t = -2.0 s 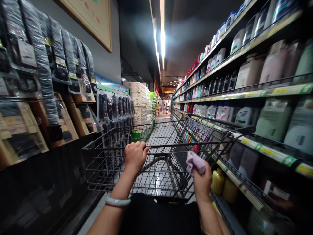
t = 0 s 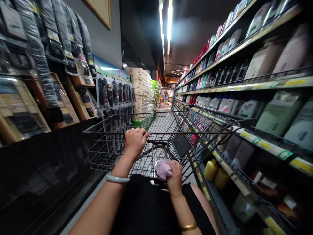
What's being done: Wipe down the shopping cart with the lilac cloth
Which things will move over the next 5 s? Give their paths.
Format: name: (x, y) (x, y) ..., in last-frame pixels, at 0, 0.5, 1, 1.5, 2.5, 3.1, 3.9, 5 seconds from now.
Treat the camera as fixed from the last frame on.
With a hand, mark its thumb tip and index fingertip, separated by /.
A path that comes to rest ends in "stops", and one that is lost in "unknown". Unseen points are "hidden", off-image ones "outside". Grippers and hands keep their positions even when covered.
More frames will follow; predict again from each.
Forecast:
lilac cloth: (163, 170) (164, 168) (160, 159) (174, 168) (178, 170) (165, 168) (150, 160) (126, 144)
black wire shopping cart: (156, 144) (155, 145) (155, 145) (157, 145) (156, 144) (157, 145) (157, 145) (139, 154)
left hand: (149, 134)/(144, 136) (149, 134)/(144, 136) (149, 134)/(144, 136) (149, 134)/(145, 135) (149, 133)/(145, 135) (149, 134)/(145, 135) (150, 134)/(146, 135) (128, 150)/(123, 142)
right hand: (169, 169)/(165, 163) (168, 167)/(161, 162) (162, 159)/(157, 153) (177, 167)/(174, 164) (182, 168)/(179, 163) (167, 170)/(163, 163) (153, 159)/(149, 153) (137, 132)/(137, 129)

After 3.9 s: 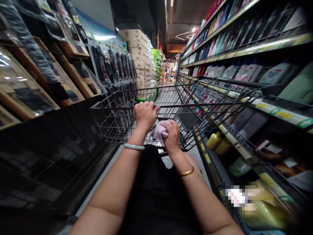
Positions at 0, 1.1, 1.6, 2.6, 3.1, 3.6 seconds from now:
lilac cloth: (160, 131) (136, 117) (135, 124) (120, 127) stops
black wire shopping cart: (167, 117) (150, 126) (155, 120) stops
left hand: (160, 107)/(154, 109) (139, 123)/(133, 115) (135, 129)/(130, 122) (121, 131)/(115, 125) unknown
right hand: (163, 130)/(159, 126) (147, 104)/(146, 101) (140, 107)/(148, 110) (140, 107)/(147, 111) stops

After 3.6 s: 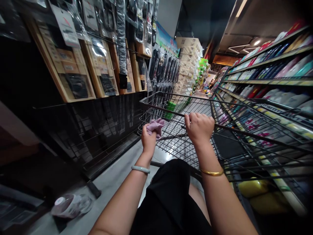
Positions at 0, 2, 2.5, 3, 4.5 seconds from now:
lilac cloth: (156, 127) (156, 127) (165, 129) (166, 140) (174, 155)
left hand: (156, 130)/(152, 123) (155, 132)/(151, 126) (164, 132)/(160, 124) (164, 143)/(163, 135) (169, 157)/(173, 150)

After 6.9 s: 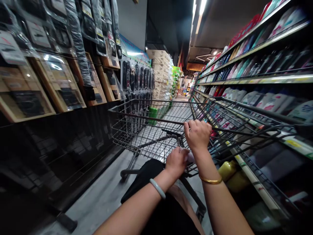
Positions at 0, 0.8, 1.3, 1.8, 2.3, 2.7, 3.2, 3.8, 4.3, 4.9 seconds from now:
lilac cloth: (190, 157) (141, 141) (139, 135) (140, 136) (159, 114) (164, 118) (171, 116) (180, 112) (178, 109) (184, 127)
black wire shopping cart: (179, 134) (173, 135) (174, 135) (171, 136) (162, 132) (164, 128) (161, 129) (164, 124) (167, 120) (177, 119)
left hand: (184, 160)/(188, 153) (136, 146)/(137, 137) (136, 142)/(135, 133) unknown
right hand: (185, 123)/(188, 127) (185, 124)/(189, 128) (185, 125)/(190, 129) (143, 143)/(143, 127) (157, 122)/(150, 113) (161, 122)/(159, 117) (168, 119)/(166, 116) (179, 113)/(175, 113) (176, 112)/(173, 111) (182, 130)/(189, 124)

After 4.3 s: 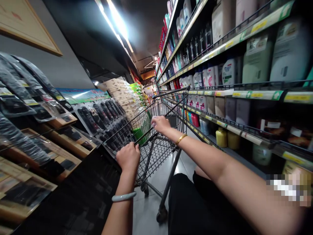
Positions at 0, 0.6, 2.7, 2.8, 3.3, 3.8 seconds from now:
lilac cloth: (154, 122) (169, 133) (196, 144) (195, 146) stops
black wire shopping cart: (152, 137) (159, 130) (177, 141) (177, 141) (175, 142) (178, 138)
left hand: (137, 145)/(134, 149) (163, 131)/(160, 130) (180, 134)/(176, 144) (179, 135)/(175, 145) (179, 138)/(175, 148) (178, 138)/(174, 147)
right hand: (155, 125)/(152, 126) (169, 136)/(171, 127) (196, 138)/(193, 136) (196, 140)/(194, 138) unknown

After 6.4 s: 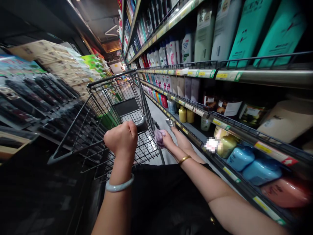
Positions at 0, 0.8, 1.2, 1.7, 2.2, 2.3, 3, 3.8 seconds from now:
lilac cloth: (159, 138) (152, 122) (152, 124) (149, 125) (147, 126) (150, 127) (143, 124) (139, 116)
black wire shopping cart: (120, 127) (114, 131) (111, 131) (110, 133) (110, 133) (111, 133) (112, 128) (114, 127)
left hand: (130, 122)/(129, 132) (130, 123)/(130, 133) (130, 124)/(130, 134) (129, 124)/(130, 134) (129, 125)/(130, 134) (129, 125)/(130, 134) (108, 132)/(109, 134) (114, 129)/(110, 137)
right hand: (158, 132)/(157, 132) (151, 121)/(150, 114) (151, 123)/(150, 115) (150, 125)/(148, 117) (150, 129)/(147, 119) (152, 127)/(149, 118) (148, 128)/(138, 120) (142, 119)/(134, 113)

